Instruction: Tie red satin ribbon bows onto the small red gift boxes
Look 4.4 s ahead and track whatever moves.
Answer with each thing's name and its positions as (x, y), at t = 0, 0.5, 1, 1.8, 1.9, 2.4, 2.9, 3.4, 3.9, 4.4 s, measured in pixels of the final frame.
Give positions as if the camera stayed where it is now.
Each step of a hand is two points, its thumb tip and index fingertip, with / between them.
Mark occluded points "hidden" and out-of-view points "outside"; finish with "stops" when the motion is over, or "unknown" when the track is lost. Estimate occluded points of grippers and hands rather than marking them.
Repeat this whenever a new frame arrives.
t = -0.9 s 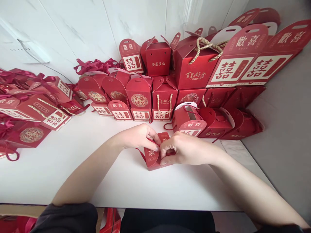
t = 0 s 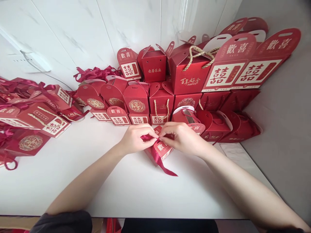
left hand: (155, 138)/(157, 139) (155, 141)/(157, 142) (155, 142)/(157, 144) (154, 143)/(157, 145) (154, 142)/(157, 145) (154, 142)/(156, 144) (154, 142)/(156, 144) (153, 142)/(155, 144) (153, 143)/(155, 145) (154, 146)/(156, 147)
right hand: (163, 138)/(160, 142) (166, 141)/(160, 139) (168, 141)/(160, 139) (168, 143)/(159, 140) (167, 144)/(159, 140) (169, 140)/(159, 137) (167, 141)/(157, 135) (171, 136)/(160, 128) (174, 130)/(162, 129) (186, 166)/(184, 161)

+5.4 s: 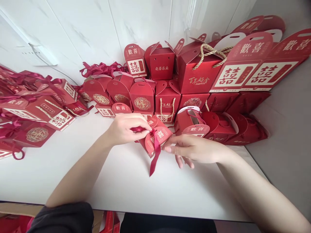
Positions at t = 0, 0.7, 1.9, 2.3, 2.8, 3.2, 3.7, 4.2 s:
small red gift box: (155, 136) (159, 158) (159, 153) (159, 153) stops
red satin ribbon: (155, 134) (160, 145) (158, 145) (158, 145) (158, 148) (157, 151) stops
left hand: (148, 130)/(152, 132) (153, 144)/(156, 146) (153, 145)/(147, 144) (149, 146)/(139, 146) (147, 147)/(136, 147) (151, 149)/(134, 149) (149, 156)/(135, 153) (147, 156)/(134, 151)
right hand: (166, 152)/(166, 157) (167, 144)/(177, 149) (165, 144)/(174, 149) (168, 142)/(178, 148) (173, 153)/(185, 155) (165, 155)/(176, 163) (168, 152)/(175, 155) (174, 145)/(184, 147)

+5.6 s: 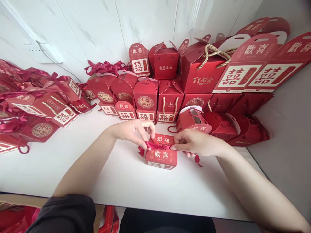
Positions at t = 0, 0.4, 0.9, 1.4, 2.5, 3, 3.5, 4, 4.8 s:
red satin ribbon: (158, 146) (162, 145) (161, 142) (161, 137) (160, 137) (161, 140) (162, 142) (164, 141) (162, 143)
left hand: (147, 151)/(149, 149) (161, 144)/(159, 147) (159, 146)/(162, 142) (160, 143)/(164, 139) (163, 145)/(151, 137) (162, 140)/(151, 135) (163, 143)/(156, 135) (153, 148)/(155, 140) (157, 143)/(146, 146)
right hand: (172, 148)/(184, 151) (170, 148)/(182, 149) (170, 147)/(180, 150) (166, 137)/(161, 138) (165, 134)/(165, 139) (166, 141)/(164, 143) (172, 144)/(163, 145) (177, 142)/(175, 140) (170, 146)/(175, 151)

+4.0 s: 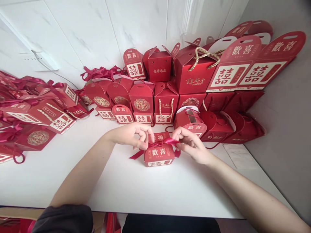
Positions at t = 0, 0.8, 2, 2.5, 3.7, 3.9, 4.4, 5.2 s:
left hand: (150, 150)/(153, 142) (154, 145)/(144, 148) (160, 142)/(160, 143) (158, 142)/(160, 141) (159, 146)/(160, 143) (159, 145)/(159, 143) (159, 146)/(149, 138) (157, 146)/(147, 138)
right hand: (174, 143)/(172, 141) (168, 147)/(173, 152) (168, 144)/(178, 148) (168, 142)/(177, 148) (160, 143)/(153, 144) (161, 147)/(154, 141) (159, 137)/(160, 137) (159, 142)/(159, 142)

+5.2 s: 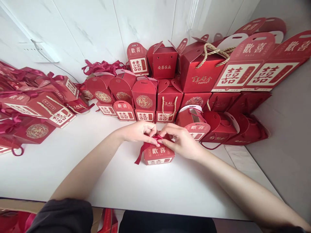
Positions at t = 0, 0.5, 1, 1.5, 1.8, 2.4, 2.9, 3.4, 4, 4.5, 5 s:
small red gift box: (159, 151) (159, 151) (159, 152) (158, 146) (155, 147) (158, 147) (158, 147) (157, 147) (155, 146) stops
red satin ribbon: (158, 139) (156, 140) (157, 142) (164, 134) (161, 132) (158, 140) (158, 139) (160, 142) (158, 139) stops
left hand: (159, 144)/(149, 136) (158, 142)/(149, 136) (157, 146)/(154, 141) (154, 136)/(159, 136) (153, 135)/(158, 137) (153, 138)/(156, 141) (153, 139)/(156, 142) (153, 140)/(157, 141) (150, 139)/(153, 136) (144, 138)/(143, 142) (146, 137)/(144, 134)
right hand: (161, 140)/(160, 140) (165, 143)/(159, 145) (164, 143)/(161, 144) (167, 134)/(162, 136) (166, 134)/(156, 129) (161, 139)/(160, 138) (163, 139)/(162, 138) (159, 136)/(163, 143) (159, 136)/(162, 143) (167, 135)/(172, 141) (168, 135)/(169, 139)

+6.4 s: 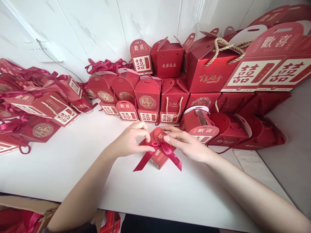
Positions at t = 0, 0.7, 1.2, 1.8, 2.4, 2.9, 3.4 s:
left hand: (155, 150)/(147, 145) (159, 142)/(144, 148) (163, 150)/(143, 146) (156, 154)/(140, 145) (150, 138)/(137, 143) (149, 136)/(138, 142) (147, 135)/(138, 142)
right hand: (165, 139)/(166, 150) (164, 137)/(165, 149) (163, 137)/(172, 147) (166, 138)/(172, 147) (166, 138)/(171, 146) (169, 135)/(177, 144) (170, 135)/(170, 139)

